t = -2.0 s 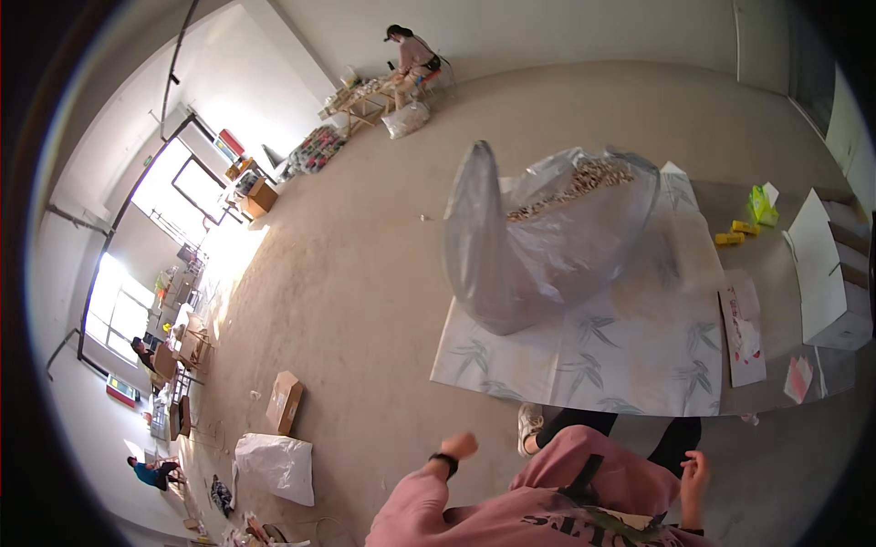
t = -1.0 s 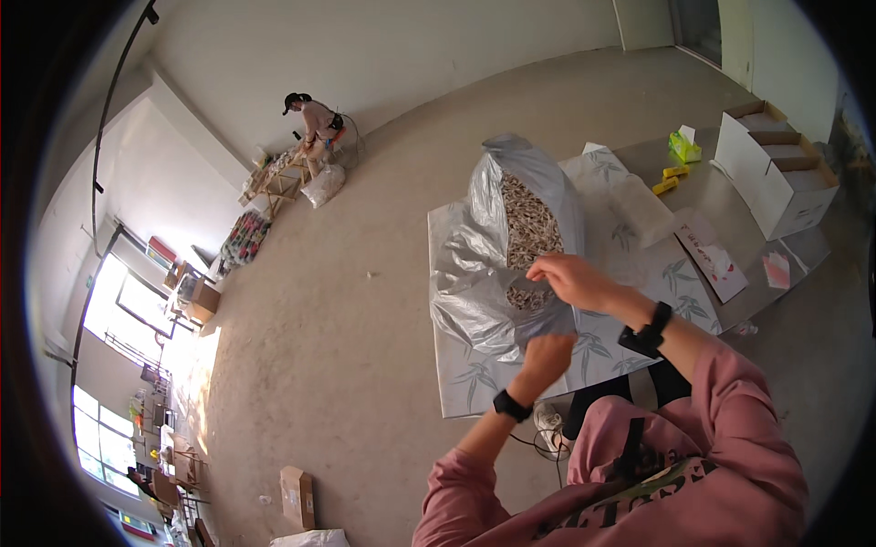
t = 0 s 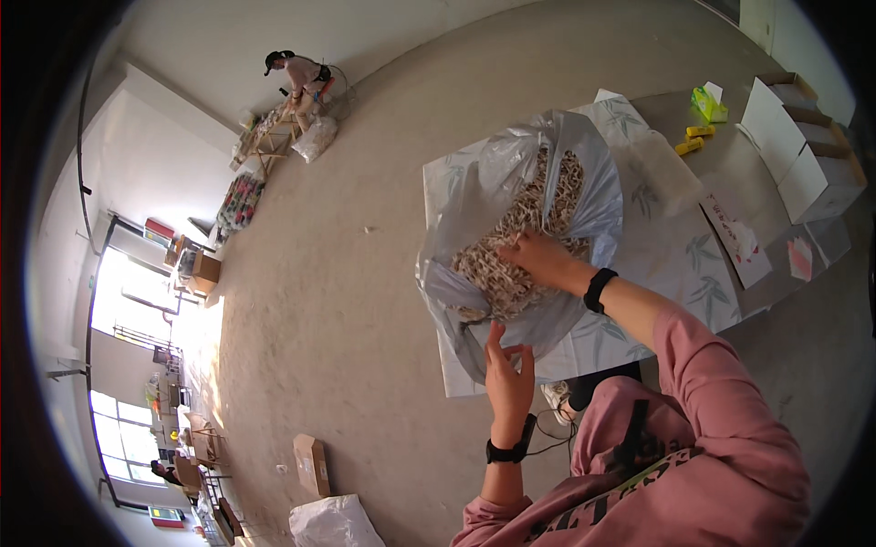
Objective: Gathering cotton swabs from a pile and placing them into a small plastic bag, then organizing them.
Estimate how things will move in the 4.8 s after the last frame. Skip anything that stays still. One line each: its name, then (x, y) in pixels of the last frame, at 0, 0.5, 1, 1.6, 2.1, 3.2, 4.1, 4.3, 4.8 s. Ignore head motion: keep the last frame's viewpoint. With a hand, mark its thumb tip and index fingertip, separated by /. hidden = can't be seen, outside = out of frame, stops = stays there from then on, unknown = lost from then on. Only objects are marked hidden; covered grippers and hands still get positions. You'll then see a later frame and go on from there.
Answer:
gray plastic bag of cotton swabs: (517, 243) (526, 234) (532, 223) (522, 192) stops
handful of cotton swabs: hidden (552, 211) (581, 196) (574, 206) (566, 194) (628, 271) stops
left hand: (525, 348)/(492, 321) (608, 359)/(609, 339) (517, 291)/(532, 275) (486, 247)/(501, 238) (539, 258)/(543, 255) (627, 359)/(619, 344) (648, 410)/(641, 408) (654, 419)/(646, 415) (651, 430)/(646, 421)
right hand: (528, 264)/(497, 249) (583, 224)/(566, 180) (608, 219)/(601, 176) (594, 226)/(596, 188) (583, 208)/(583, 177) (675, 275)/(670, 249) unknown

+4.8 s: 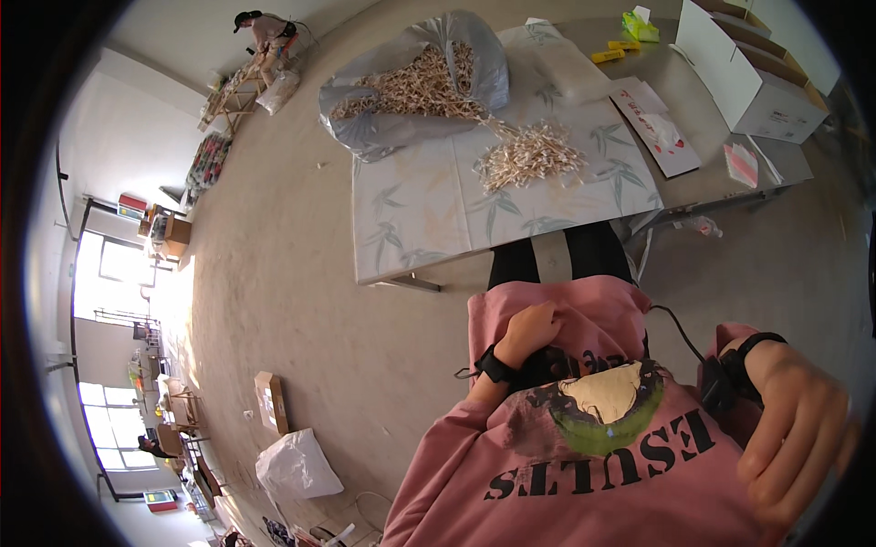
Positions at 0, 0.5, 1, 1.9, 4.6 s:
left hand: (563, 318)/(560, 311) (570, 318)/(567, 310) (481, 299)/(482, 295) (476, 256)/(485, 260) (458, 345)/(460, 337)

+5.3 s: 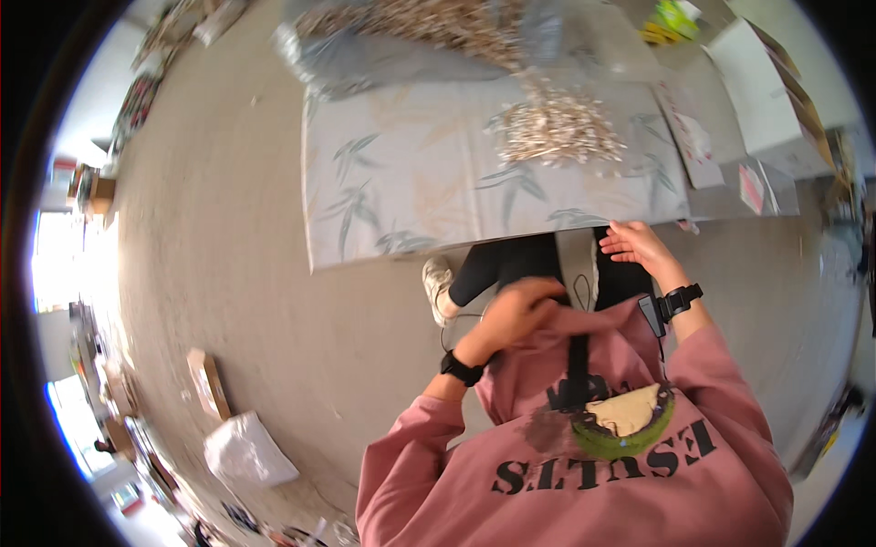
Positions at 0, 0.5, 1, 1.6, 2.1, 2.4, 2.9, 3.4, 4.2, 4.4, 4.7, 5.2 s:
left hand: (554, 306)/(562, 291) (511, 309)/(504, 274) (508, 306)/(497, 270) (505, 306)/(493, 272) (510, 301)/(502, 271) (504, 295)/(494, 268) (528, 305)/(511, 275) (524, 320)/(506, 290) (463, 219)/(477, 222) (465, 218)/(475, 219) (462, 221)/(466, 219) (457, 221)/(460, 221)
right hand: (612, 217)/(607, 230) (672, 267)/(676, 266) (595, 346)/(590, 343) (647, 321)/(651, 319) (637, 315)/(629, 312) (612, 350)/(606, 351) (647, 331)/(643, 328) (659, 322)/(654, 319) (649, 235)/(634, 233) (625, 206)/(611, 208) (615, 211)/(610, 207) (612, 210)/(607, 205)

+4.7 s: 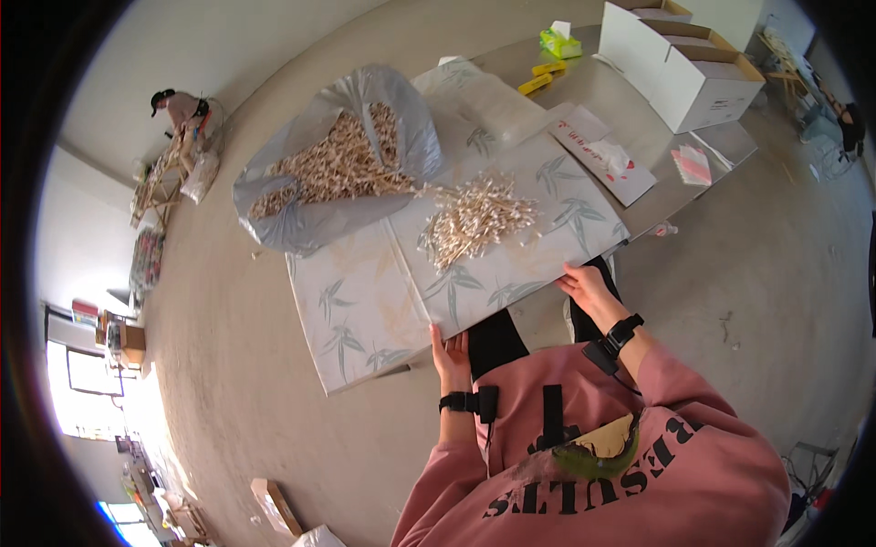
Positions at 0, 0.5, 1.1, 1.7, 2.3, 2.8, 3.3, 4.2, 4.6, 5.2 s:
handful of cotton swabs: (475, 219) (475, 219) (475, 219) (481, 205) (475, 200) stops
translucent pack of small plastic bags: (502, 109) (502, 109) (502, 109) (502, 109) (502, 109) (500, 106) (535, 129) (460, 255) (426, 283) (428, 310)
left hand: (431, 325)/(440, 320) (428, 327)/(436, 324) (449, 347)/(454, 355) (489, 247)/(478, 232) (491, 289)/(482, 280) (507, 301)/(498, 294) (506, 293)/(499, 287) (470, 293)/(415, 241) (438, 307)/(384, 274) (379, 342)/(391, 324)
right hand: (563, 262)/(560, 259) (558, 262)/(555, 259) (557, 264)/(561, 259) (541, 213)/(536, 196) (518, 178)/(526, 144) (497, 141)/(523, 93) (552, 154)/(574, 114) (490, 311)/(508, 238) (465, 319)/(460, 261) (475, 290)/(472, 280)

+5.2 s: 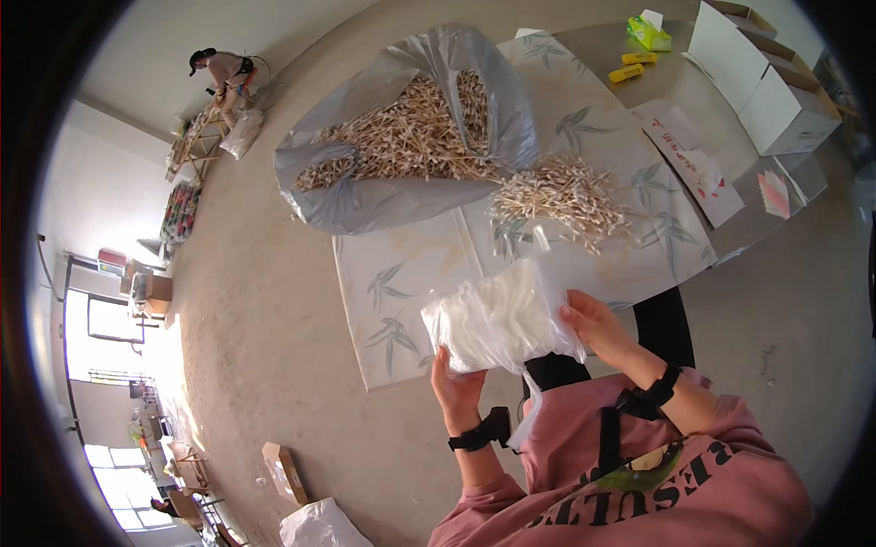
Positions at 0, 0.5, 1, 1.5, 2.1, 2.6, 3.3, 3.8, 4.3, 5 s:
translucent pack of small plastic bags: (500, 319) (550, 281) (551, 275) (541, 280) (532, 284) (546, 267) (551, 275) (546, 276) (542, 285) (538, 288)
left hand: (436, 346)/(450, 323) (467, 302)/(487, 281) (515, 286)/(501, 285) (510, 278)/(503, 275) (513, 283)/(501, 288) (539, 286)/(532, 293) (501, 284)/(510, 298) (512, 288)/(518, 308) (507, 302)/(517, 318) (519, 309)/(529, 324)
right hand: (560, 308)/(553, 292) (610, 277)/(607, 281) (526, 279)/(533, 275) (523, 281)/(522, 264) (510, 299)/(528, 269) (554, 297)/(552, 294) (600, 275)/(602, 287) (588, 303)/(569, 292) (591, 328)/(565, 305) (569, 332)/(568, 291)

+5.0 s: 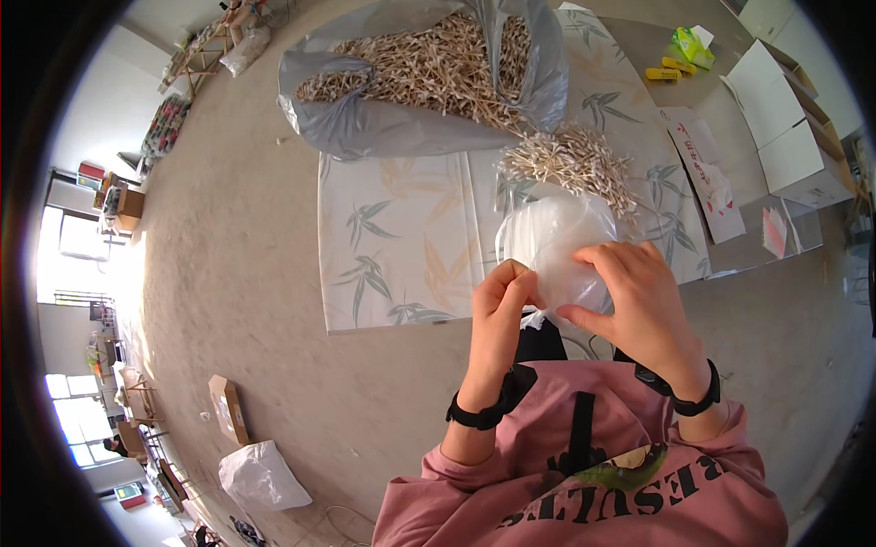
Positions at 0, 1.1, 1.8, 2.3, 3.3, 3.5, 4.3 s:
translucent pack of small plastic bags: (556, 253) (552, 248) (558, 238) (558, 235) (571, 240) (574, 233) (553, 290)
small stack of clear plastic bags: hidden hidden (599, 240) (604, 243) (713, 206) (687, 199) (671, 228)
left hand: (524, 273)/(531, 291) (527, 289)/(533, 303) (556, 286)/(545, 286) (567, 297)/(541, 254) (609, 278)/(561, 216) (602, 272)/(579, 223) (488, 313)/(505, 295)
right hand: (573, 308)/(584, 264) (594, 301)/(584, 255) (603, 267)/(596, 235) (609, 258)/(601, 231) (738, 222)/(734, 204) (690, 229)/(693, 215) (637, 250)/(636, 197)

